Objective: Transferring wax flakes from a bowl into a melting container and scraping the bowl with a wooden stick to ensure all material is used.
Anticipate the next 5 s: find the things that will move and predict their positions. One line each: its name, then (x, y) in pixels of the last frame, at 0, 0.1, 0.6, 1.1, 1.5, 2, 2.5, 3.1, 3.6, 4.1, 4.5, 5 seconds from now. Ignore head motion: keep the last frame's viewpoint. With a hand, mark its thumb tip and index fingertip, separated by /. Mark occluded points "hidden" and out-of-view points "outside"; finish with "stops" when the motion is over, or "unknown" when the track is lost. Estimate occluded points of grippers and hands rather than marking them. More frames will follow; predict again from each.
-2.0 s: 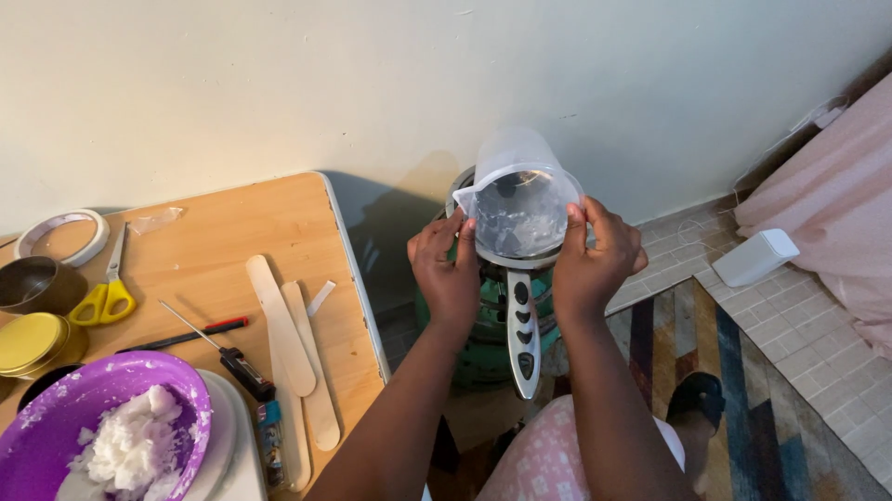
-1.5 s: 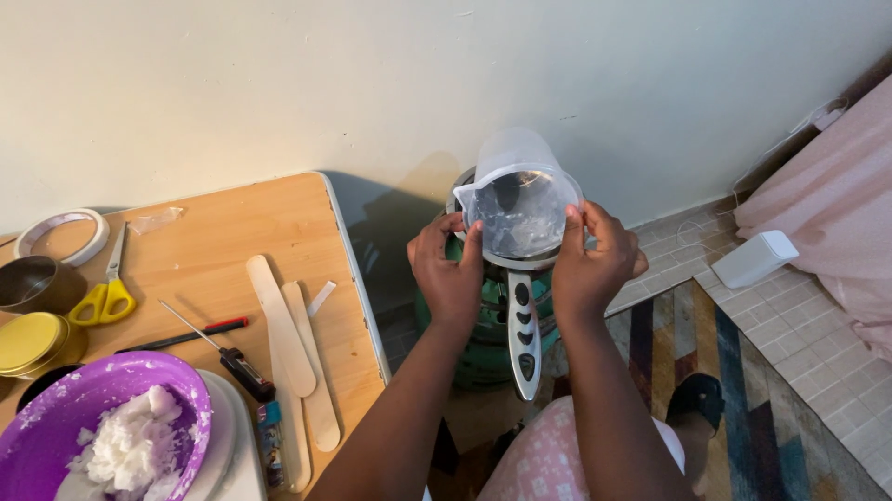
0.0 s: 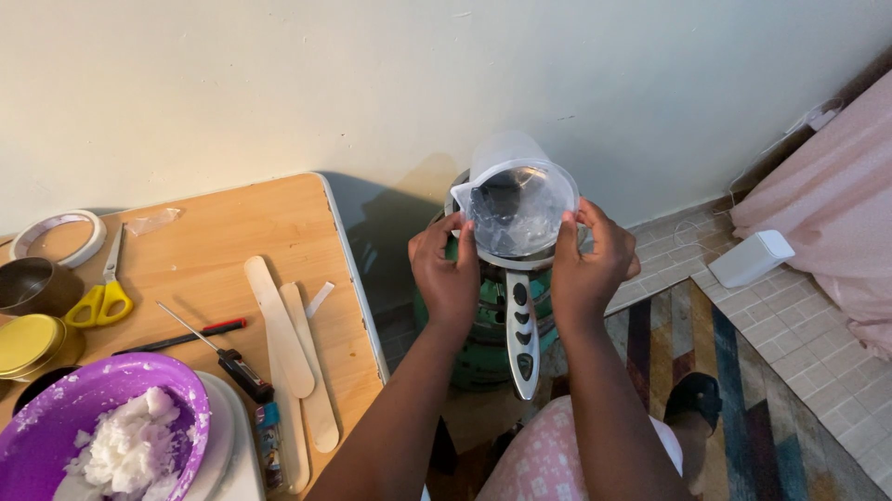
clear plastic measuring jug: (519, 199) (517, 199) (521, 197) (528, 188) (524, 191) (517, 184) (513, 196) (545, 180) (539, 254) (424, 372) (427, 411) (450, 351)
left hand: (465, 226)/(460, 216) (466, 227)/(460, 218) (466, 226)/(462, 212) (473, 228)/(463, 206) (468, 226)/(457, 215) (463, 222)/(459, 222) (456, 220)/(453, 219) (433, 233)/(450, 227) (437, 331)/(443, 304) (297, 462)/(308, 410) (207, 487)/(251, 423) (239, 454)/(269, 423)
right hand: (567, 221)/(578, 204) (570, 222)/(576, 205) (576, 218)/(580, 204) (584, 214)/(589, 209) (579, 211)/(586, 203) (600, 219)/(603, 196) (570, 229)/(580, 205) (588, 238)/(610, 221) (604, 320)/(637, 293) (533, 409)/(544, 365) (537, 434)/(540, 382) (554, 427)/(557, 370)

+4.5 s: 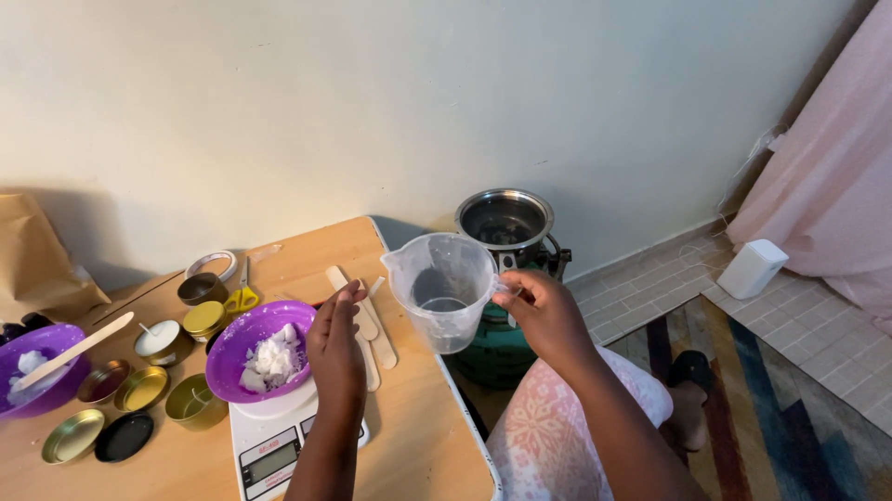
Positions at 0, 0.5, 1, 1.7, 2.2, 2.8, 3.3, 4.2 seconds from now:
clear plastic measuring jug: (443, 288) (450, 249) (480, 222) (521, 175) (507, 194) (501, 201) stops
left hand: (345, 296)/(358, 284) (349, 311)/(361, 303) (421, 265)/(433, 262) (445, 245)/(457, 251) (454, 244)/(463, 248) stops
right hand: (501, 289)/(504, 272) (506, 277)/(509, 258) (526, 261)/(537, 242) (552, 207)/(564, 193) (541, 221)/(546, 208) (535, 223)/(542, 208) (533, 225)/(539, 211) (530, 226)/(535, 214)

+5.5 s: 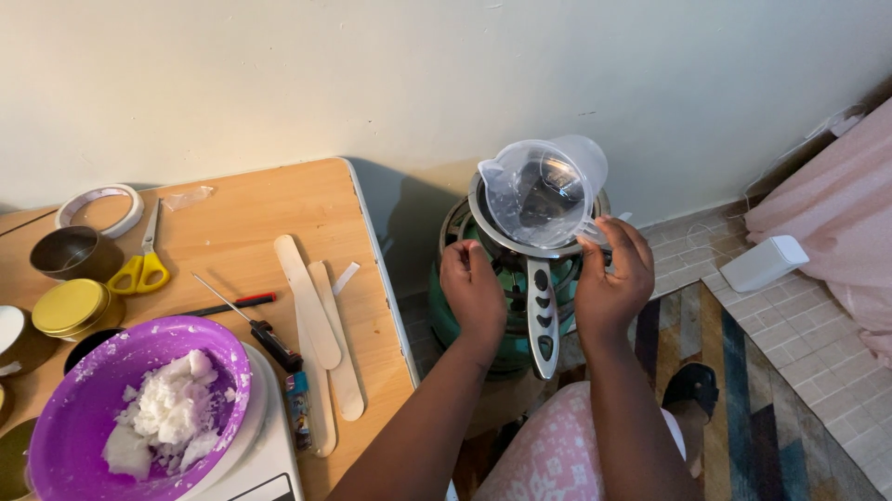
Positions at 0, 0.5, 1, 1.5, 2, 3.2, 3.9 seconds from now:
clear plastic measuring jug: (545, 189) (544, 191) (544, 190) (581, 177) (545, 189) (559, 176) (560, 179)
left hand: (468, 249)/(479, 252) (471, 248)/(481, 251) (470, 249)/(481, 251) (471, 249)/(481, 250) (496, 239)/(489, 224) (508, 248)/(468, 217) (487, 249)/(474, 231)
right hand: (582, 235)/(597, 220) (586, 234)/(599, 222) (584, 235)/(600, 223) (606, 236)/(633, 224) (584, 237)/(606, 223) (589, 235)/(608, 223) (597, 245)/(620, 231)

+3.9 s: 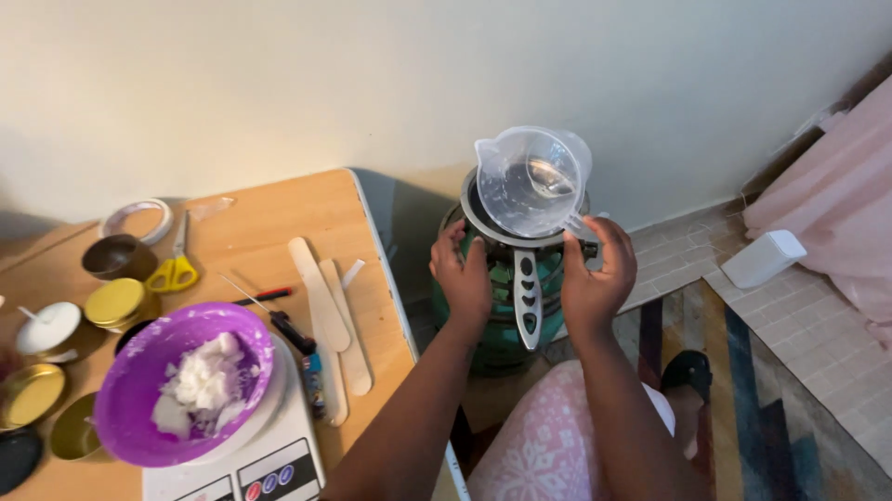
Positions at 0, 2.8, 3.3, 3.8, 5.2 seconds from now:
clear plastic measuring jug: (532, 180) outside (16, 334) (62, 318) (146, 304)
left hand: (474, 246)/(463, 231) outside outside outside outside
right hand: (569, 236)/(586, 221) (122, 382)/(128, 352) (163, 381)/(177, 349) (198, 374)/(215, 342) (268, 377)/(300, 338)

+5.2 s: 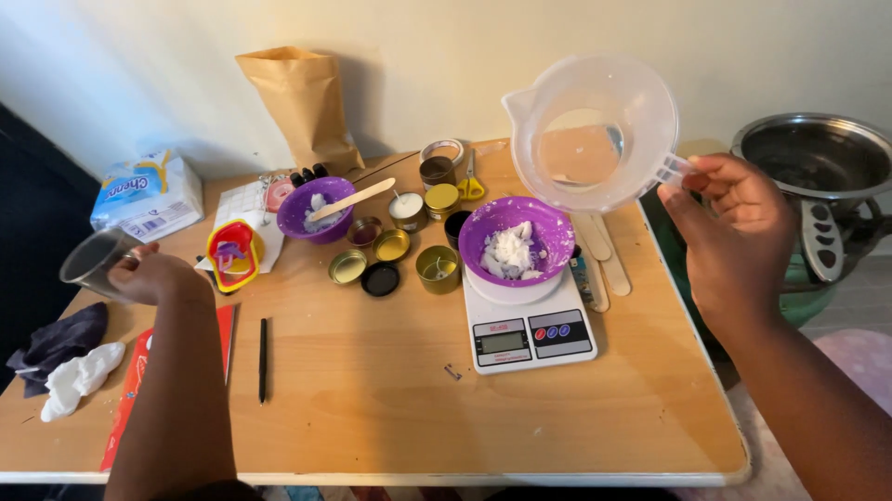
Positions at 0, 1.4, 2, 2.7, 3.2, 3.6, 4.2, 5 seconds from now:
clear plastic measuring jug: (594, 135) (866, 100) (864, 82) (856, 111) (833, 120) (817, 127) (829, 125) (814, 134)
stainless steel mug: (100, 264) (586, 150) (581, 156) stops
left hand: (139, 257)/(136, 258) (618, 165)/(605, 168) (744, 210)/(746, 205) (763, 200)/(764, 198) (752, 147)/(737, 138) (746, 154)/(742, 143) (752, 157)/(751, 140) (749, 155)/(742, 144)
right hand: (664, 190)/(693, 166) outside outside outside (886, 163)/outside (875, 164)/outside outside (865, 178)/(888, 159)

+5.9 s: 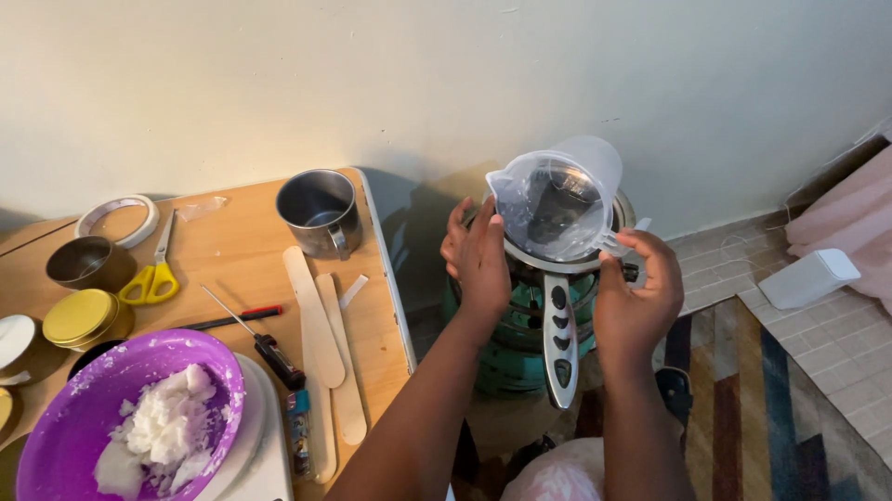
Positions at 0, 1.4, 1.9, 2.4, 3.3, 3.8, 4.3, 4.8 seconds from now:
clear plastic measuring jug: (556, 199) (553, 196) (552, 199) (554, 198) (561, 197) (550, 206) (554, 202) (555, 180)
right hand: (606, 255)/(617, 240) (627, 219)/(620, 192) (631, 196)/(617, 174) (629, 190)/(614, 166) (628, 244)/(627, 211) (596, 263)/(602, 240) (605, 256)/(613, 232) (625, 224)/(629, 203)

